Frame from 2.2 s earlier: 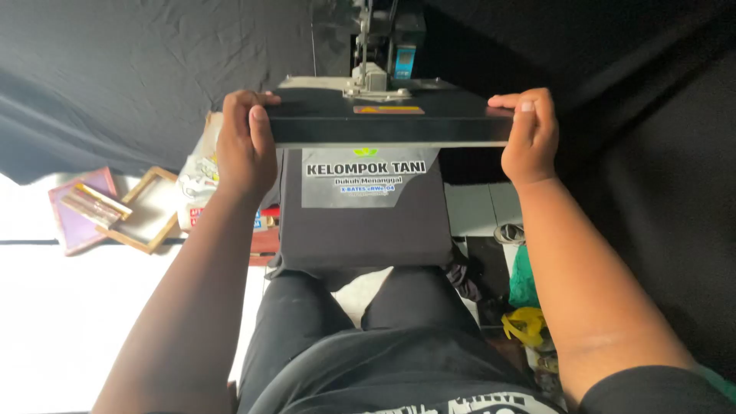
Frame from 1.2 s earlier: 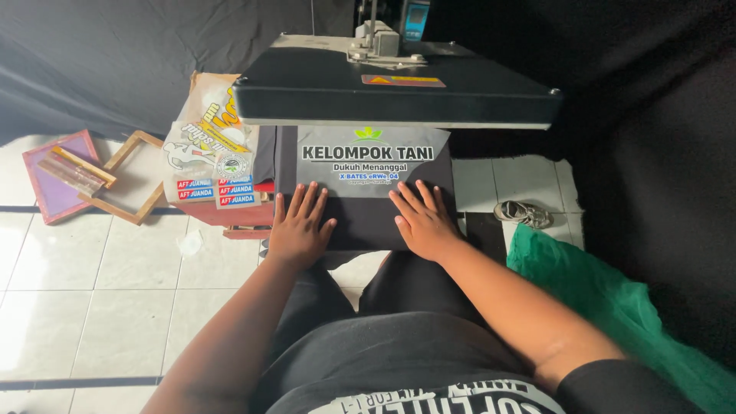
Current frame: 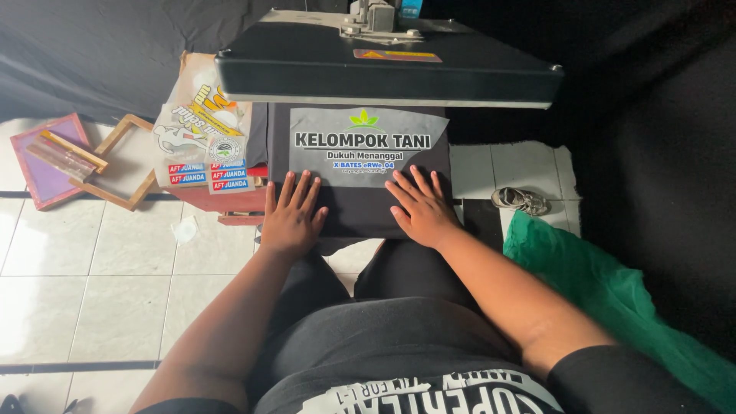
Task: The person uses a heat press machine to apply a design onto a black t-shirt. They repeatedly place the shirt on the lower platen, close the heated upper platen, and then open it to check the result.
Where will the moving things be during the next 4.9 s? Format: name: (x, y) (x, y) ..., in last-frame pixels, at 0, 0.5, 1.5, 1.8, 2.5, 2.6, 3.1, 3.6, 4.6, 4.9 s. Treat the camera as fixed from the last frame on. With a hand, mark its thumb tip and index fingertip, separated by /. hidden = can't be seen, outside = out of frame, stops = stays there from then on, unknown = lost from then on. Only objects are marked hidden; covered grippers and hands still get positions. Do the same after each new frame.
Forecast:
left hand: (326, 211)/(318, 180) (324, 211)/(316, 181) (322, 210)/(313, 180) (326, 217)/(325, 187) (339, 238)/(329, 201) (331, 241)/(325, 205) (317, 246)/(309, 207) (313, 246)/(306, 207) (313, 244)/(302, 206) (289, 239)/(272, 202)
right hand: (394, 210)/(385, 184) (392, 211)/(385, 184) (390, 210)/(386, 181) (391, 205)/(395, 170) (368, 244)/(361, 206) (380, 242)/(371, 206) (406, 203)/(406, 171) (432, 183)/(444, 153) (421, 177)/(435, 144) (438, 202)/(443, 173)

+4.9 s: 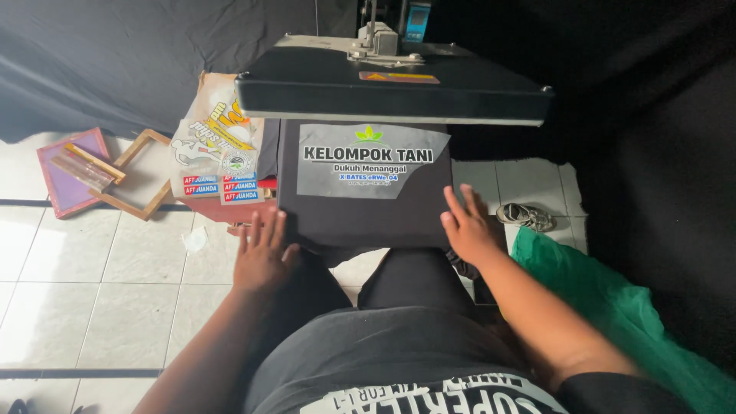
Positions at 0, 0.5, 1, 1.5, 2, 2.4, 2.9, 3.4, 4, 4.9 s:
black heat press upper platen with handle: (391, 77) (391, 77) (392, 83) (395, 85) (383, 117) (377, 142) stops
left hand: (298, 250)/(283, 214) (308, 246)/(289, 209) (255, 53)/(247, 105) (258, 85)/(253, 108) (269, 155)/(254, 145) (284, 176)/(271, 197) (286, 189)/(272, 213) (351, 176)/(325, 133) (358, 178)/(334, 126) (361, 178)/(343, 147)
right hand: (443, 217)/(448, 189) (434, 236)/(434, 205) (555, 69)/(549, 74) (525, 78)/(533, 109) (504, 131)/(528, 157) (478, 187)/(490, 213) (467, 201)/(481, 223) (417, 174)/(428, 135) (414, 177)/(429, 130) (414, 183)/(412, 151)

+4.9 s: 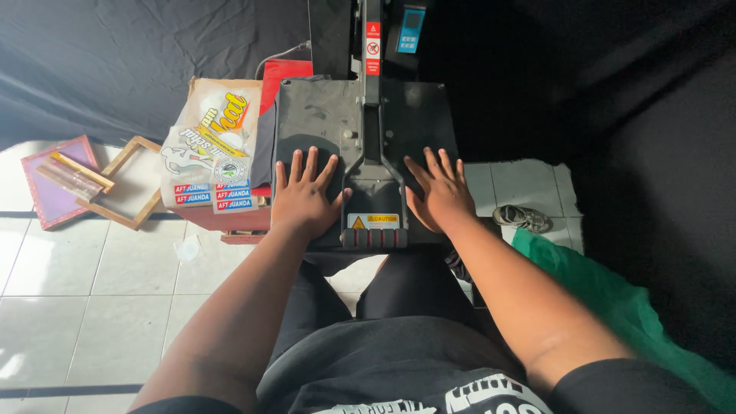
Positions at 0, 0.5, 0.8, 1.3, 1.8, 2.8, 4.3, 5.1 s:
left hand: (353, 191)/(334, 157) (349, 193)/(329, 145) (352, 192)/(333, 159) (351, 192)/(333, 158) (349, 191)/(324, 141) (350, 188)/(333, 150) (350, 190)/(322, 141) (348, 189)/(331, 158)
right hand: (407, 193)/(405, 160) (408, 192)/(416, 147) (407, 193)/(404, 163) (407, 192)/(405, 159) (405, 192)/(423, 143) (399, 194)/(405, 153) (404, 191)/(424, 142) (405, 192)/(411, 151)

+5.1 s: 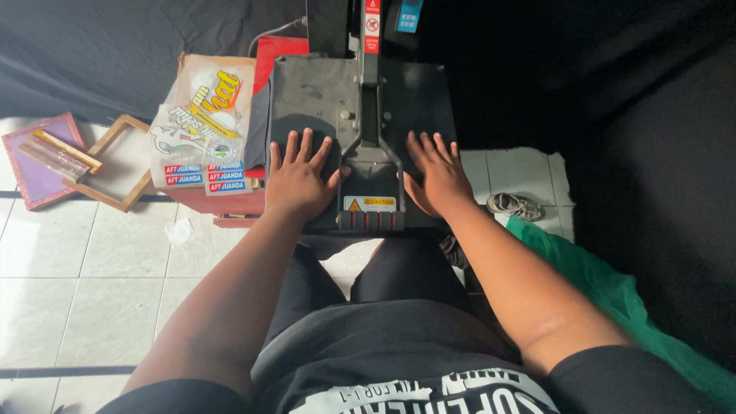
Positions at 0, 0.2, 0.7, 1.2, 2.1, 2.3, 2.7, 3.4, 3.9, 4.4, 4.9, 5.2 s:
left hand: (346, 171)/(328, 139) (346, 172)/(328, 140) (343, 173)/(326, 142) (349, 177)/(331, 145) (350, 189)/(318, 152) (350, 228)/(345, 182) (313, 187)/(290, 155) (317, 190)/(305, 158) (326, 196)/(327, 180) (358, 234)/(362, 199) (328, 183)/(309, 152) (331, 209)/(315, 174)
right hand: (403, 176)/(410, 134) (404, 176)/(406, 143) (412, 170)/(424, 142) (405, 186)/(415, 153) (407, 187)/(417, 153) (392, 221)/(388, 183) (430, 185)/(427, 156) (429, 185)/(427, 155) (406, 200)/(402, 164) (381, 233)/(373, 212) (408, 195)/(416, 162) (405, 162)/(415, 132)

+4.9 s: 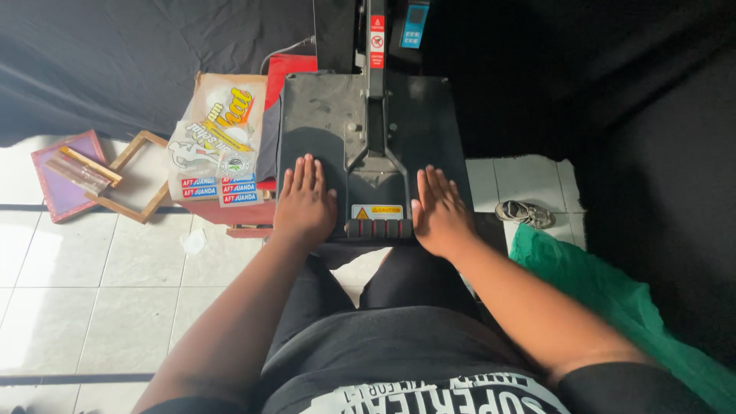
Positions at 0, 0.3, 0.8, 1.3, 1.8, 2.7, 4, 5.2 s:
black heat press upper platen with handle: (371, 151) (371, 151) (371, 151) (371, 151) (371, 151) (371, 151) (373, 153) (385, 112)
left hand: (335, 194)/(317, 164) (339, 218)/(323, 185) (336, 180)/(322, 153) (339, 193)/(323, 163) (340, 195)/(323, 161) (339, 196)/(321, 164) (280, 226)/(285, 213) (244, 122)/(265, 118)
right hand: (413, 204)/(420, 172) (410, 172)/(419, 143) (414, 205)/(421, 173) (414, 195)/(420, 166) (381, 248)/(380, 217) (442, 216)/(435, 195) (473, 222)/(472, 226) (532, 120)/(517, 131)

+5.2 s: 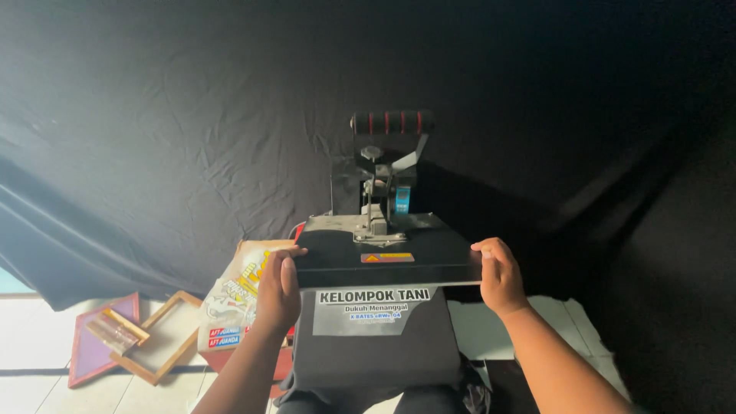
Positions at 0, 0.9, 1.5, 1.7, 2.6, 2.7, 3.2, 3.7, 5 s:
black heat press upper platen with handle: (383, 251) (391, 232) stops
KELOMPOK TANI transfer film: (373, 306) (375, 297) (360, 297) (364, 333) (375, 308) stops
left hand: (286, 260)/(299, 258) (345, 363)/(334, 334) (348, 363)/(336, 331) (347, 365)/(332, 340) (339, 359)/(330, 333) stops
right hand: (489, 249)/(482, 258) (439, 280)/(456, 289) (389, 310)/(388, 310) (406, 303)/(406, 297) (412, 341)/(406, 323) stops

